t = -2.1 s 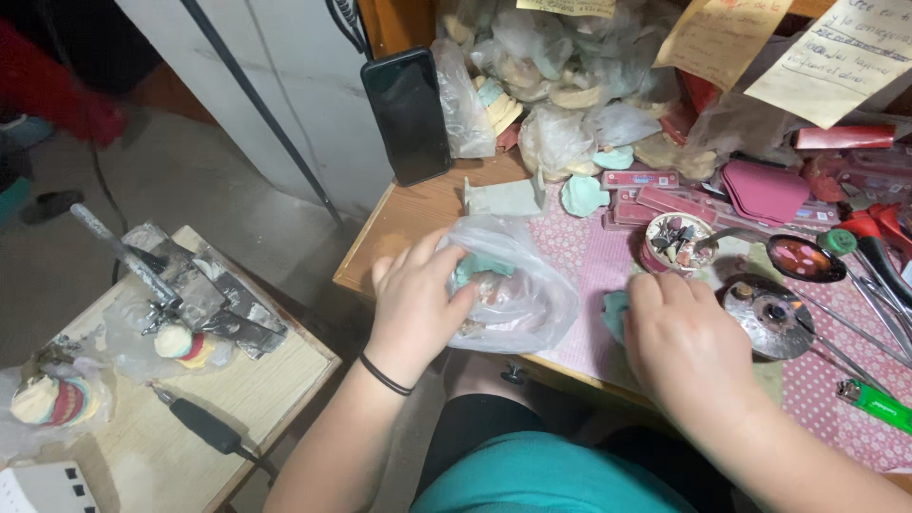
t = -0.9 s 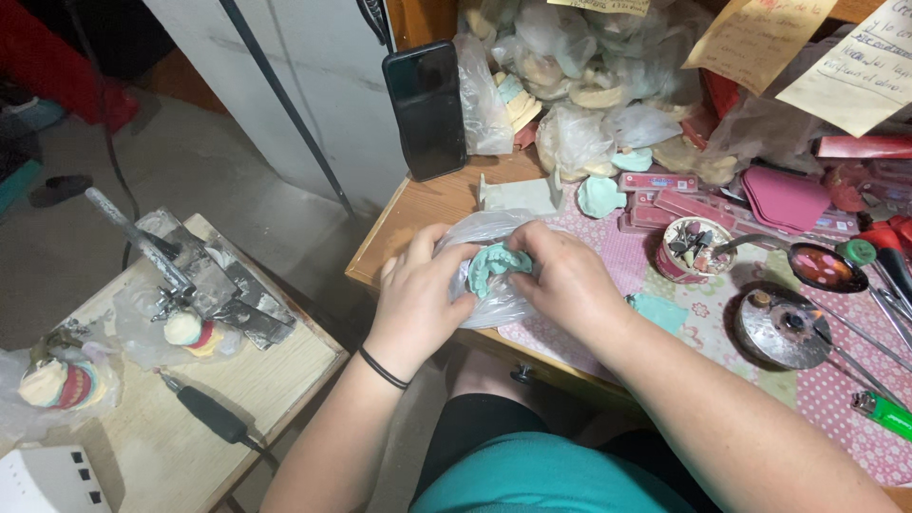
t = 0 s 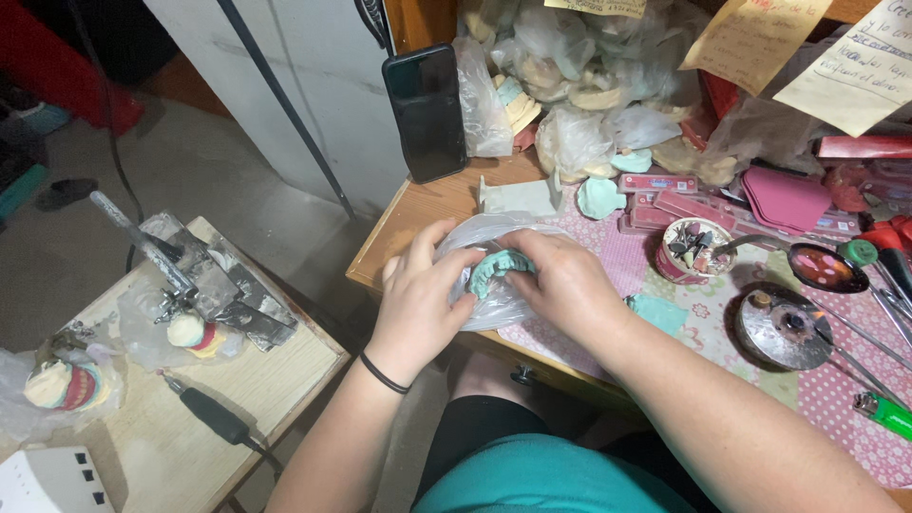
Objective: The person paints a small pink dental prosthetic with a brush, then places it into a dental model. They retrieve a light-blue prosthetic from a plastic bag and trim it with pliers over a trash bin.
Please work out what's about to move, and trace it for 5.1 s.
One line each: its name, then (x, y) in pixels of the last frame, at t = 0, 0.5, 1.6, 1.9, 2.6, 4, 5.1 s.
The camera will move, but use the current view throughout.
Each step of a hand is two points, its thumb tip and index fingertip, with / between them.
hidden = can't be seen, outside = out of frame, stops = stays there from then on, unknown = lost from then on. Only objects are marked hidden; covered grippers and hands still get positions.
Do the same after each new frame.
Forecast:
light-blue horseshoe-shaped dental cast: (499, 266) (507, 224) (680, 335) (707, 367) (712, 368) (720, 373) (725, 378)
wooden drawer: hidden hidden (853, 500) (836, 504) outside outside outside
clear plastic bag with blue-white paper inside: (493, 285) (490, 272) (486, 247) stops
left hand: (466, 299)/(478, 258) (471, 286)/(459, 248) (691, 349)/(684, 304) (714, 387)/(716, 343) (709, 385)/(717, 336) (719, 389)/(734, 346) (729, 395)/(749, 354)
right hand: (509, 278)/(500, 244) (519, 252)/(533, 217) outside outside/(834, 499) outside outside outside

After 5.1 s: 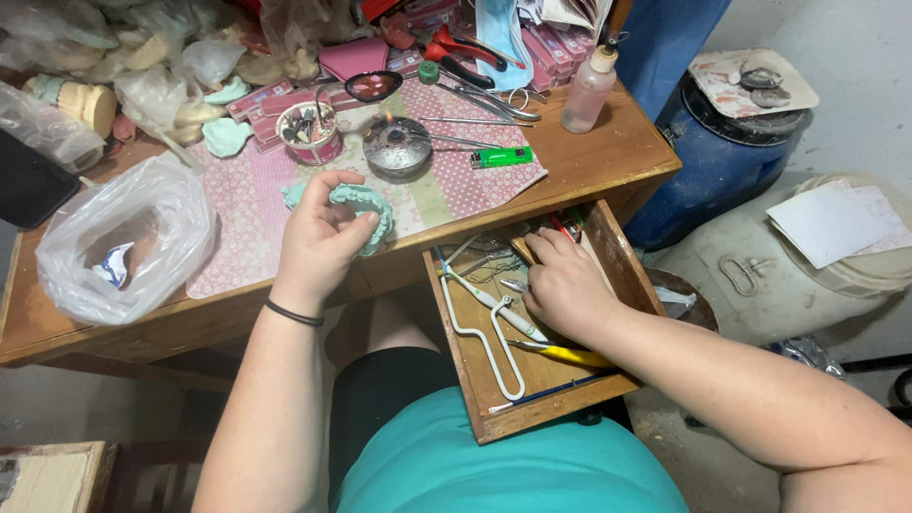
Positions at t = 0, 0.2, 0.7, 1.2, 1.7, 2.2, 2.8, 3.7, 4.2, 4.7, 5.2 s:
light-blue horseshoe-shaped dental cast: (365, 208) (364, 209) (364, 209) (370, 206) (545, 205) (706, 216) (754, 215) (743, 215) (743, 233) stops
steel cutting pliers: (514, 285) (522, 280) (626, 276) (621, 327) (653, 254) (757, 420) (801, 275) (766, 261) (775, 269) (772, 266) (762, 276)
wooden drawer: (539, 321) (539, 321) (539, 321) (538, 267) (579, 192) hidden hidden hidden hidden hidden hidden
left hand: (378, 218)/(363, 180) (377, 219)/(362, 178) (378, 220)/(362, 180) (377, 220)/(364, 187) (552, 217)/(551, 188) (724, 219)/(721, 197) (766, 214)/(754, 200) (752, 215)/(739, 199) (748, 236)/(738, 219) (746, 247)/(740, 231) (742, 243)/(738, 227)
right hand: (528, 294)/(536, 278) (532, 289)/(541, 274) (618, 314)/(619, 297) (631, 329)/(588, 301) (632, 262)/(628, 268) (726, 401)/(711, 398) (776, 305)/(768, 274) (755, 291)/(736, 263) (770, 301)/(753, 274) (768, 301)/(745, 262) (767, 310)/(750, 289)

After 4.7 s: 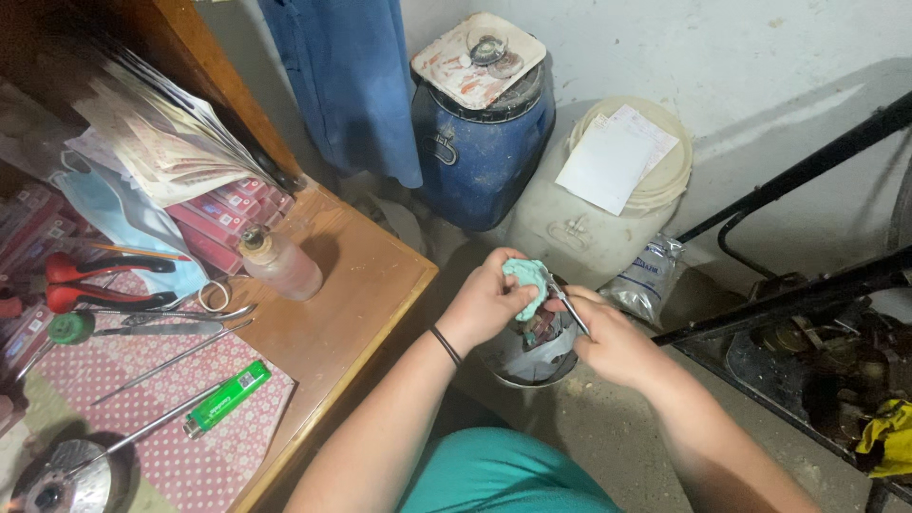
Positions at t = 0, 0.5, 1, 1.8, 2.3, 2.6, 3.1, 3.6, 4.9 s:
light-blue horseshoe-shaped dental cast: (527, 282) (526, 285) (524, 291) (527, 289) (512, 272) (508, 271) (518, 278) (518, 292) (519, 293)
steel cutting pliers: (567, 302) (567, 300) (559, 298) (563, 297) (552, 307) (546, 304) (572, 267) (560, 280) (532, 294)
left hand: (538, 291)/(527, 267) (531, 294)/(522, 269) (528, 300)/(517, 274) (531, 298)/(526, 268) (520, 270)/(507, 255) (515, 270)/(500, 259) (525, 282)/(511, 262) (523, 281)/(510, 273) (511, 285)/(511, 277)
right hand: (580, 339)/(545, 305) (587, 330)/(564, 318) (585, 330)/(558, 312) (585, 327)/(553, 314) (564, 354)/(528, 315) (556, 349)/(528, 333) (531, 298)/(542, 277) (565, 318)/(544, 279) (540, 333)/(540, 302)

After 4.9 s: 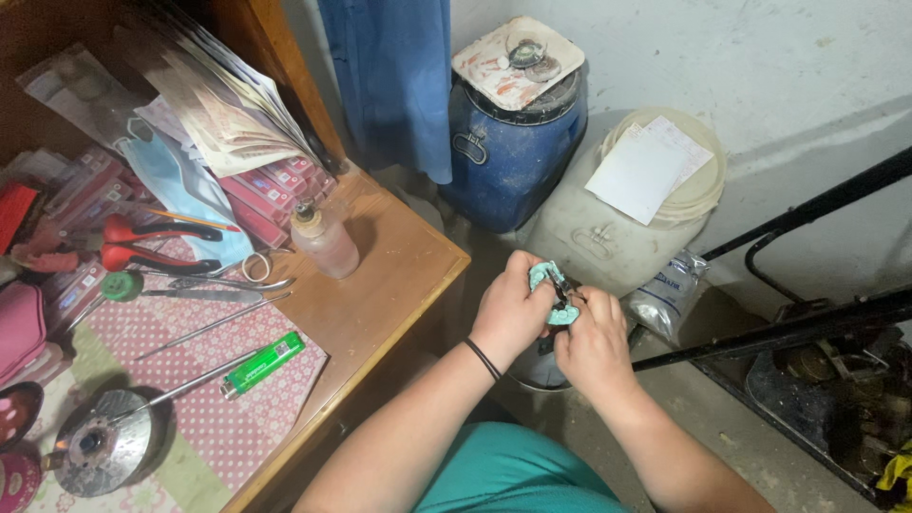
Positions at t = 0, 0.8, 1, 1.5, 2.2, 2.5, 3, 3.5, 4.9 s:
steel cutting pliers: (561, 296) (584, 293) (595, 287) (600, 295) (591, 303) (587, 306) (590, 305) (594, 297) (599, 301)
left hand: (546, 283)/(546, 276) (540, 274)/(541, 262) (555, 283)/(549, 268) (561, 296)/(556, 253) (566, 324)/(567, 254) (563, 323)/(561, 258) (567, 324)/(560, 262) (567, 324)/(563, 262) (568, 318)/(566, 254)
right hand: (566, 335)/(569, 304) (590, 338)/(557, 296) (600, 333)/(580, 297) (614, 337)/(586, 295) (634, 338)/(599, 313) (622, 339)/(601, 325) (627, 334)/(606, 326) (637, 325)/(592, 307) (648, 333)/(597, 309)

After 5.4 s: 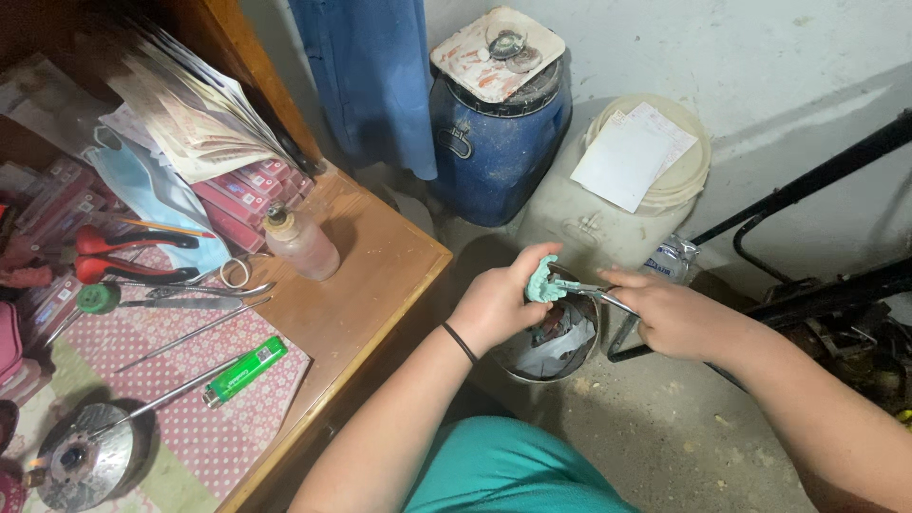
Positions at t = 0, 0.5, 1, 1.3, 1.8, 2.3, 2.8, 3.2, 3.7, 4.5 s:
light-blue horseshoe-shaped dental cast: (542, 281) (535, 276) (540, 287) (540, 284) (542, 282) (545, 284) (589, 302) (597, 312) (592, 316) outside
steel cutting pliers: (594, 294) (592, 284) (581, 293) (584, 286) (583, 287) (581, 289) (610, 270) (625, 274) (638, 273) (438, 347)
left hand: (549, 305)/(554, 246) (551, 306)/(548, 242) (552, 321)/(561, 255) (555, 318)/(560, 255) (563, 316)/(559, 254) (564, 316)/(556, 261) (572, 301)/(596, 278) (574, 327)/(609, 288) (587, 348)/(598, 291) outside
right hand: (647, 316)/(606, 300) (631, 311)/(601, 303) (630, 314)/(590, 296) (631, 312)/(594, 291) (619, 316)/(585, 293) (613, 306)/(595, 299) (633, 286)/(615, 259) (662, 289)/(639, 254) (673, 301)/(664, 273) (443, 384)/(412, 341)

